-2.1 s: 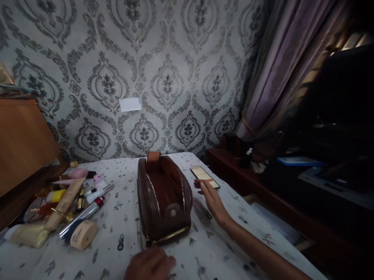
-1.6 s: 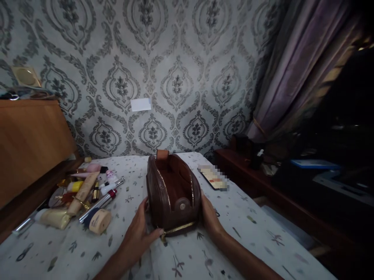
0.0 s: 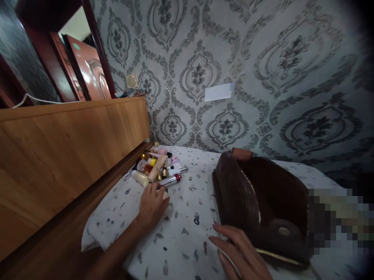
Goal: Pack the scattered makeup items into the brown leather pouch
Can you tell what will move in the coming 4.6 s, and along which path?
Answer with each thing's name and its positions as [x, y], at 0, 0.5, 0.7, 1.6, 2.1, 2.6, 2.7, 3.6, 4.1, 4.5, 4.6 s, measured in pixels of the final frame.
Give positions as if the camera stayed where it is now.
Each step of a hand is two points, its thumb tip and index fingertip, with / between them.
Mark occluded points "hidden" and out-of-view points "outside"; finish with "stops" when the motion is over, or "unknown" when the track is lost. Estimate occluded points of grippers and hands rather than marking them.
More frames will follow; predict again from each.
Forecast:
beige jar with navy lid: [164, 195] [163, 200] [170, 203] [176, 199] [177, 198] [177, 199] [177, 198] [178, 198] [177, 197] [178, 193] [178, 193]
long beige tube: [158, 167] [158, 167] [158, 167] [158, 167] [158, 167] [165, 162] [167, 164] [178, 152] [180, 157] stops
left hand: [165, 196]/[165, 188] [162, 207]/[159, 192] [168, 214]/[167, 198] [158, 188]/[159, 184] [163, 176]/[165, 173] [164, 169]/[165, 160] [165, 171]/[167, 163] [179, 159]/[179, 154] [159, 148]/[159, 148] [155, 156]/[152, 154] [156, 156]/[152, 155]

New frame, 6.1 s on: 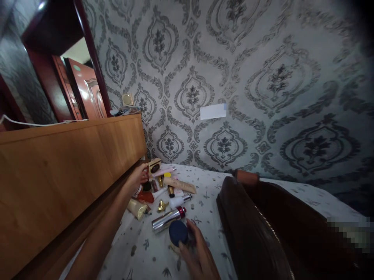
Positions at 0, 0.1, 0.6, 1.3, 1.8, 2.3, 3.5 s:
square gold compact: [154, 166] [157, 173] [179, 205] [185, 214] [190, 220] [183, 213] [288, 186]
left hand: [148, 163]/[150, 169] [147, 168]/[155, 177] [162, 201]/[174, 202] [182, 235]/[175, 206] [181, 236]/[181, 211] [165, 214]/[180, 213] outside/[314, 265]
right hand: [184, 241]/[188, 222] [185, 240]/[187, 222] [193, 226]/[189, 210] [195, 220]/[189, 210] [198, 224]/[194, 210] [189, 233]/[195, 204] [312, 199]/[304, 191]

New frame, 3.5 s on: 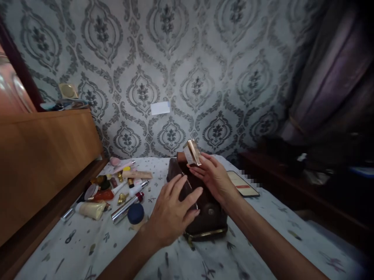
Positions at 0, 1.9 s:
right hand: [198, 157]/[200, 154] [182, 182]/[182, 178]

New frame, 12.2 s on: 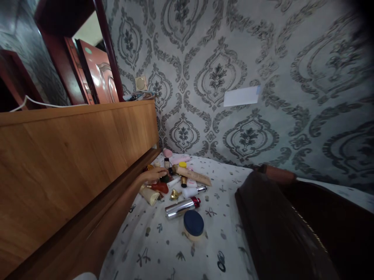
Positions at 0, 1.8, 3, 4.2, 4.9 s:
round pink compact: hidden [162, 178] [179, 197] [209, 205] [212, 215]
left hand: [166, 173]/[169, 173] [154, 174]/[167, 175] [181, 210]/[171, 179] [210, 227]/[197, 191] [212, 228]/[201, 193]

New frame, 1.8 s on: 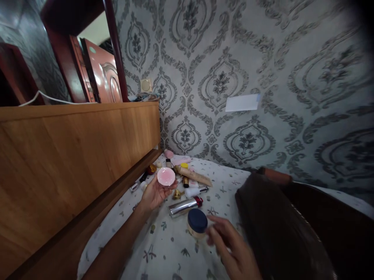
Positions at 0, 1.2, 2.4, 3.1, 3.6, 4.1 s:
round pink compact: [166, 177] [185, 195] [216, 202] [219, 211] [243, 224] outside
left hand: [159, 173]/[171, 174] [188, 208]/[177, 178] [219, 222]/[204, 189] [220, 223]/[208, 191] [248, 252]/[227, 197] [321, 264]/[355, 255]

